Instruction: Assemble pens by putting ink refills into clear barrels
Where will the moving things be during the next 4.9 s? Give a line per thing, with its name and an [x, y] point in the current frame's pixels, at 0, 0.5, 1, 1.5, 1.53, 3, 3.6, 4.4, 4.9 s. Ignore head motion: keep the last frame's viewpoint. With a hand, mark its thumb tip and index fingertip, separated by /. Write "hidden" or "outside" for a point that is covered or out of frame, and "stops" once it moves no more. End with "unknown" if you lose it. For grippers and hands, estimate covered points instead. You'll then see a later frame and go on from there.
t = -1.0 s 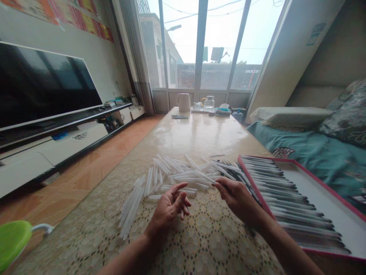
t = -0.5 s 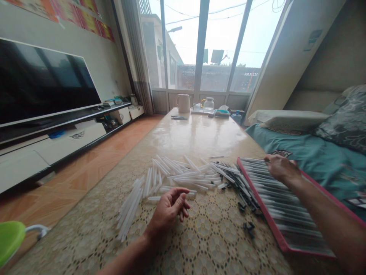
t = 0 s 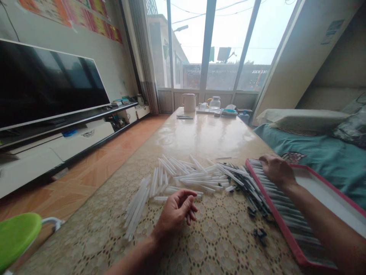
clear pen barrel: hidden hidden [194, 196] [185, 194] [185, 194] [183, 194] [183, 191] [185, 194] [186, 196]
black pen end plug: hidden hidden hidden hidden hidden hidden [238, 188] [210, 201] [208, 201]
left hand: [196, 196]/[196, 197] [199, 200]/[199, 200] [194, 197]/[200, 200] [185, 191]/[186, 193] [185, 191]/[186, 193] [187, 193]/[186, 192] [181, 193]/[181, 190] [189, 193]/[188, 193] [192, 195]/[190, 195]
right hand: [260, 162]/[258, 162] [239, 178]/[239, 180] [208, 201]/[204, 198] [247, 192]/[247, 190] [247, 192]/[247, 190] [215, 202]/[213, 201] [243, 191]/[239, 190] [209, 204]/[210, 202] [207, 203]/[209, 202]

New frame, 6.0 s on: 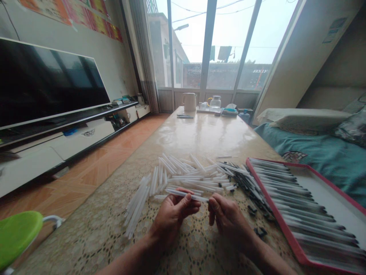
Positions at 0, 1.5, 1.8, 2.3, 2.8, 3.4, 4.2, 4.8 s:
clear pen barrel: [188, 196] [188, 197] [193, 196] [207, 183] [206, 183] [205, 183] [204, 192] [204, 192]
small pen tip: hidden hidden hidden hidden hidden [168, 184] [179, 187] [187, 190]
left hand: [193, 195]/[191, 195] [194, 197]/[194, 197] [197, 203]/[195, 199] [164, 192]/[170, 188] [165, 190]/[167, 186] [167, 189]/[172, 183] [186, 190]/[184, 190] [187, 191]/[188, 190]
right hand: [210, 199]/[211, 214] [209, 202]/[210, 214] [208, 206]/[204, 208] [215, 196]/[214, 201] [215, 197]/[213, 201] [214, 198]/[211, 201] [220, 200]/[216, 198] [223, 200]/[218, 198]

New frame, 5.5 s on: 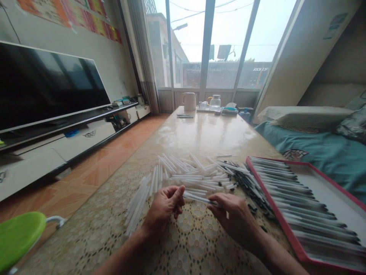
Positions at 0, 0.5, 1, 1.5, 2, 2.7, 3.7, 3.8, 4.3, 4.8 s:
clear pen barrel: [199, 198] [200, 201] [201, 207] [241, 170] [271, 161] hidden hidden hidden hidden hidden
clear pen barrel: hidden hidden hidden hidden hidden [209, 183] [186, 192] [185, 191] [171, 185] [182, 189]
left hand: [187, 189]/[185, 201] [192, 196]/[192, 199] [195, 201]/[196, 204] [193, 192]/[193, 188] [194, 192]/[194, 191] [203, 207]/[203, 209] [189, 190]/[193, 193] [187, 190]/[191, 192] [174, 182]/[174, 185] [185, 188]/[187, 189]
right hand: [211, 207]/[208, 207] [209, 207]/[208, 209] [206, 211]/[211, 224] [248, 179]/[244, 181] [276, 164]/[272, 165] [223, 189]/[219, 191] [246, 188]/[246, 187] [246, 188]/[248, 189] [218, 196]/[220, 202] [212, 199]/[211, 198]

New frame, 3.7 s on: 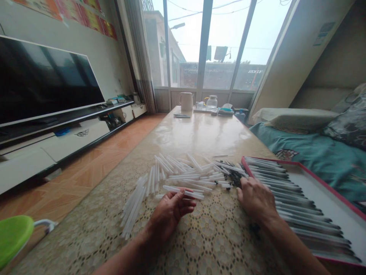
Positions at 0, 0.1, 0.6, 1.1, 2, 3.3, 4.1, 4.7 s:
clear pen barrel: [184, 192] [182, 191] [169, 186] [179, 189] [182, 192] stops
black pen end plug: hidden hidden hidden hidden [229, 185] [205, 194] stops
left hand: [186, 190]/[190, 193] [184, 190]/[188, 192] [171, 182]/[172, 185] [182, 188]/[184, 189] [184, 192]/[186, 192] [188, 192]/[188, 192] stops
right hand: [241, 187]/[242, 186] [242, 187]/[243, 188] [215, 195]/[216, 201] [209, 198]/[208, 197] [231, 188]/[228, 189] [205, 193]/[206, 201] [204, 196]/[205, 203] [206, 194]/[207, 208]

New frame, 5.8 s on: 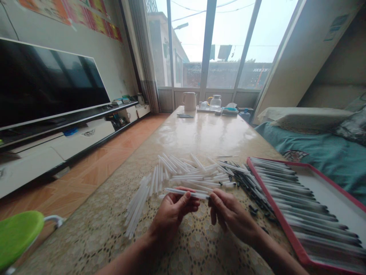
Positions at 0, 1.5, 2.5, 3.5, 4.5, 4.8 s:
clear pen barrel: [187, 193] [198, 187] [198, 196] [225, 169] [275, 171] hidden
small pen tip: hidden [171, 181] [186, 192] hidden hidden hidden
left hand: [192, 193]/[194, 193] [175, 181]/[176, 174] [188, 190]/[188, 191] [201, 209]/[198, 213] [196, 212]/[199, 214] [197, 213]/[201, 215]
right hand: [209, 195]/[210, 209] [212, 199]/[210, 202] [209, 203]/[212, 209] [233, 179]/[228, 180] [278, 172]/[273, 169] [225, 184]/[221, 185]

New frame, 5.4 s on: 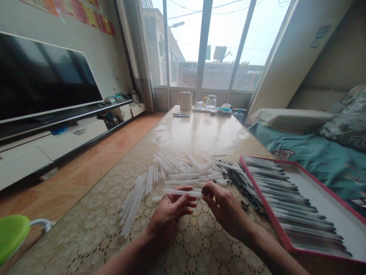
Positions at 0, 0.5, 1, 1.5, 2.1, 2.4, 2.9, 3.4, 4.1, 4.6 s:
clear pen barrel: [183, 192] [181, 190] [178, 188] [175, 187] [187, 196] [176, 186] [181, 190] [182, 191] stops
ink refill: hidden [225, 170] [207, 181] [199, 194] [204, 200] hidden hidden hidden hidden hidden
black pen end plug: hidden hidden hidden hidden hidden hidden [229, 181] [206, 195] stops
left hand: [191, 194]/[192, 190] [185, 189]/[186, 191] [175, 185]/[177, 187] [178, 185]/[180, 187] [191, 196]/[195, 195] [175, 188]/[179, 185] [181, 191]/[184, 189] [185, 191]/[187, 191] [187, 191]/[190, 191] [189, 191]/[191, 193]
right hand: [207, 194]/[206, 197] [232, 172]/[229, 175] [215, 184]/[213, 188] [210, 199]/[208, 202] [214, 191]/[212, 192] [234, 182]/[227, 178] [228, 184]/[227, 183] [206, 197]/[206, 196] [205, 197]/[205, 195] [206, 195]/[205, 202]

